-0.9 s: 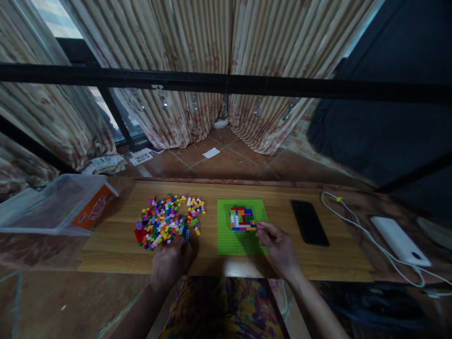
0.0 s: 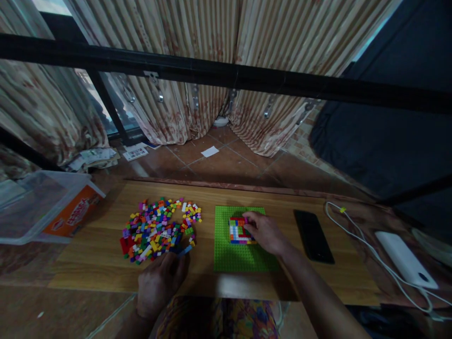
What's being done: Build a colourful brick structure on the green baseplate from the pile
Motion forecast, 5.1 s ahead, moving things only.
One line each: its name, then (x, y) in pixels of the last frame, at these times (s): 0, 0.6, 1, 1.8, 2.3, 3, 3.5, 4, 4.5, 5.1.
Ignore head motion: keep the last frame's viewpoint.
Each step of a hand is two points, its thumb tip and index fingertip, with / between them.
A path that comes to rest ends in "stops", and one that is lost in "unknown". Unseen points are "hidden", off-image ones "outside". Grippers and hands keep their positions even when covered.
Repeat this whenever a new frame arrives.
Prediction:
long light blue brick: (186, 250) (185, 250) (184, 251) (185, 252) (186, 252) (185, 255) (183, 258) (176, 261) hidden hidden
left hand: (184, 260)/(175, 267) (184, 260)/(176, 268) (183, 260)/(176, 267) (183, 260)/(176, 269) (182, 262)/(180, 256) (177, 265)/(178, 260) (173, 266)/(175, 263) (168, 266)/(170, 260) (171, 263)/(171, 256) (178, 263)/(175, 253)
right hand: (246, 225)/(241, 220) (245, 226)/(242, 220) (245, 226)/(242, 216) (244, 230)/(240, 214) (242, 221)/(240, 220) (234, 233)/(233, 229) (191, 259)/(187, 259) (184, 257)/(178, 255) (178, 253)/(175, 255) (181, 251)/(177, 254)

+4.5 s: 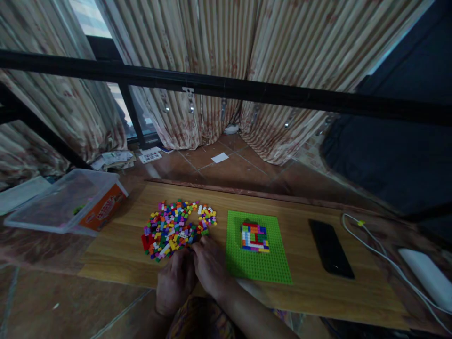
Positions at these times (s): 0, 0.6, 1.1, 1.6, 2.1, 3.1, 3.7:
small blue brick: hidden hidden hidden (234, 240) (264, 228) (262, 227) (260, 227)
right hand: (196, 253)/(192, 255) (198, 251)/(194, 254) (197, 253)/(193, 253) (235, 242)/(233, 244) (271, 229)/(263, 227) (267, 229)/(263, 227) (263, 225)/(260, 224)

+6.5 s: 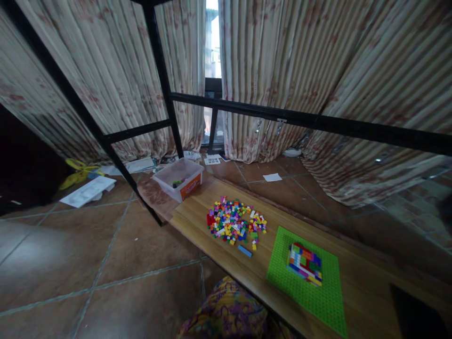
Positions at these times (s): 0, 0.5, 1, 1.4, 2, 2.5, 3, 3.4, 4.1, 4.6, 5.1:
small purple brick: hidden hidden hidden hidden hidden (245, 245) (265, 271) (280, 278) (320, 255) stops

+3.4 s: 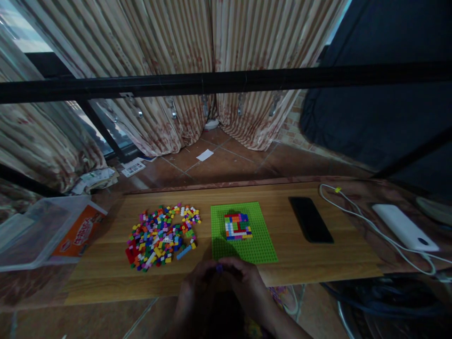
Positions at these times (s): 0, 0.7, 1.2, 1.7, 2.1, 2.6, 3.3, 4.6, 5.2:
small purple brick: (220, 267) (246, 216) stops
left hand: (216, 272)/(220, 266) (235, 235)/(236, 218) (247, 235)/(247, 217) (249, 234)/(247, 217) (231, 245)/(230, 227) (170, 281)/(174, 277) (170, 285)/(172, 278) (169, 282)/(172, 276) (169, 279)/(172, 273)
right hand: (224, 277)/(215, 267) (249, 218)/(245, 214) (247, 217)/(244, 215) (247, 219)/(243, 217) (263, 223)/(260, 219) (222, 279)/(219, 280) (180, 264)/(174, 266) (180, 257)/(178, 257) (189, 254)/(185, 252)

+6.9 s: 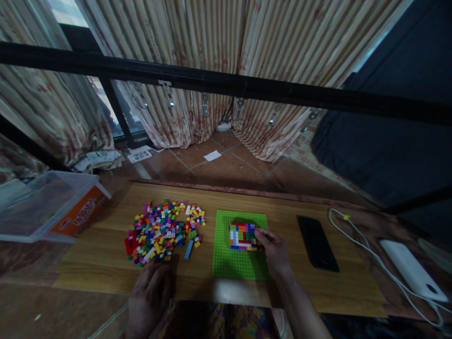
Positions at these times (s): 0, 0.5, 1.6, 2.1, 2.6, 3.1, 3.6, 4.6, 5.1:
small dark blue brick: (256, 232) (254, 231) (255, 232) (258, 231) (246, 258) (250, 258) (254, 258) (254, 228) (250, 227)
left hand: (168, 278)/(170, 271) (168, 277)/(170, 270) (168, 277)/(171, 269) (169, 276)/(172, 270) (191, 282)/(191, 273) (235, 304)/(237, 306) (246, 274)/(248, 271) (226, 259)/(236, 243) (226, 259)/(235, 243)
right hand: (255, 231)/(254, 232) (254, 229)/(255, 234) (254, 234)/(254, 232) (259, 236)/(255, 231) (246, 266)/(240, 254) (234, 305)/(217, 298) (260, 262)/(254, 261) (253, 231)/(256, 230) (252, 227)/(255, 231)

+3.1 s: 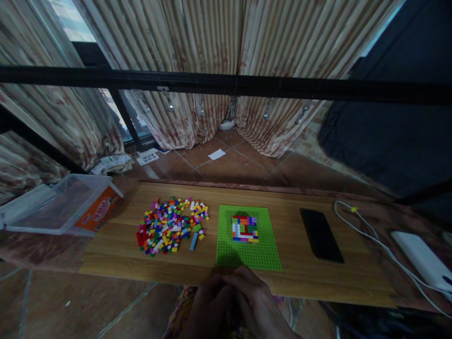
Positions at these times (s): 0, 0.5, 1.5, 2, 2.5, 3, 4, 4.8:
small dark blue brick: (250, 247) (254, 247) (255, 220) (251, 220) (253, 219) (256, 222) (252, 220) (252, 220)
left hand: (236, 288)/(237, 290) (246, 261)/(249, 260) (229, 249)/(237, 235) (229, 249)/(237, 235) (229, 249)/(237, 235) (231, 254)/(240, 232) (119, 230)/(118, 222) (128, 223)/(130, 217)
right hand: (235, 289)/(219, 282) (260, 250)/(255, 251) (254, 222)/(258, 222) (253, 219)/(256, 223) (260, 216)/(260, 223) (260, 246)/(262, 238) (260, 244)/(260, 237) (190, 252)/(192, 242)

